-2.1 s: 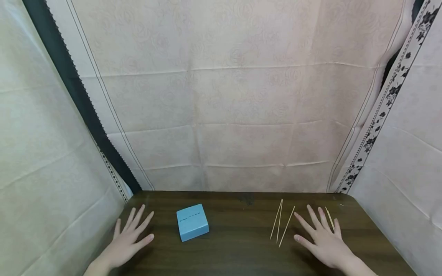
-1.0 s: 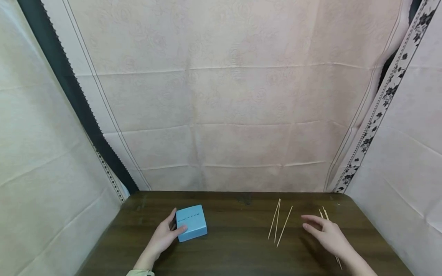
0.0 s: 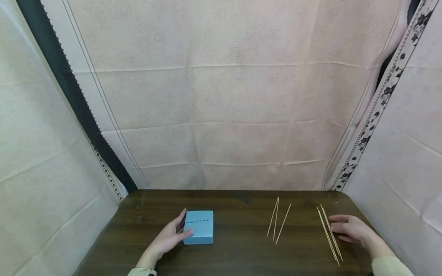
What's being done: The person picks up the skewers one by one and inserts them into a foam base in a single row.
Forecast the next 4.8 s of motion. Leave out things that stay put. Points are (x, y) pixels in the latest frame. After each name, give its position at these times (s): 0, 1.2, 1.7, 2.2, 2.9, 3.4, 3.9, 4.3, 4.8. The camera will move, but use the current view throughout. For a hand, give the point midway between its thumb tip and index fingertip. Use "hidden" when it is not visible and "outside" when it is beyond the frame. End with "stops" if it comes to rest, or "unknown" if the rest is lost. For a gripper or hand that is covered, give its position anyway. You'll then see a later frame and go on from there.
wooden skewer: (333, 235) (336, 235) hidden hidden (325, 223) (282, 211) (242, 199) (217, 192) (199, 200)

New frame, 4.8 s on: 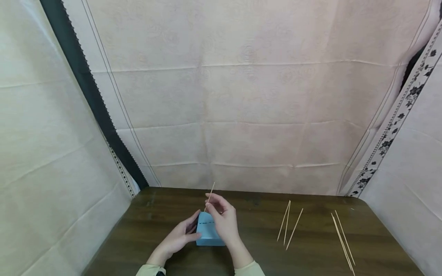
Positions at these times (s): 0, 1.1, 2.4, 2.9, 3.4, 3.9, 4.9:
wooden skewer: (209, 200) (205, 205) (202, 210) stops
right hand: (205, 199) (200, 204) (198, 211) (198, 211) (196, 212) (201, 213) (283, 222)

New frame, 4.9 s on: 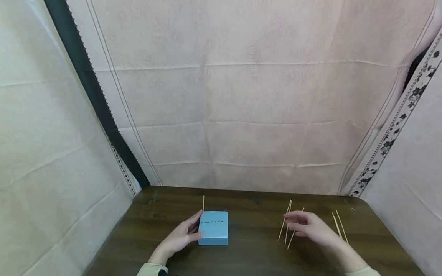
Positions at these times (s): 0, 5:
wooden skewer: (345, 237) (356, 244)
right hand: (284, 221) (349, 234)

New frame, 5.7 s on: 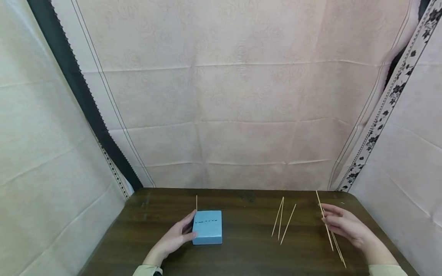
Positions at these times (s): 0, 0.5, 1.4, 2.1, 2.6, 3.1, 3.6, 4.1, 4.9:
wooden skewer: (325, 221) (304, 213) (291, 202) (259, 193) (228, 195) (214, 200) (211, 202) (208, 204) (207, 205)
right hand: (318, 212) (302, 205) (288, 204) (256, 193) (227, 192) (211, 199) (207, 202) (205, 203) (202, 206)

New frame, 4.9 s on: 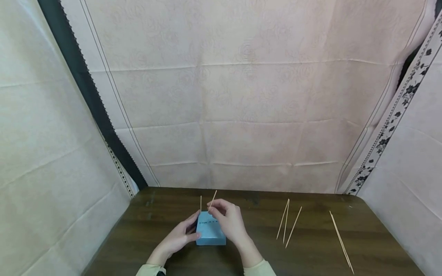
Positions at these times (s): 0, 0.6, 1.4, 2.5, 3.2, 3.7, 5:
right hand: (206, 207) (205, 208) (203, 212) (203, 213) (207, 212) (211, 210) (290, 225)

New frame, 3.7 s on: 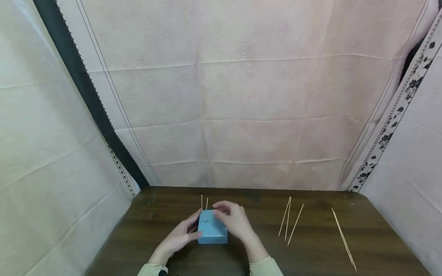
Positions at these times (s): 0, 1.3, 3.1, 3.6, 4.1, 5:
right hand: (212, 209) (291, 223) unknown

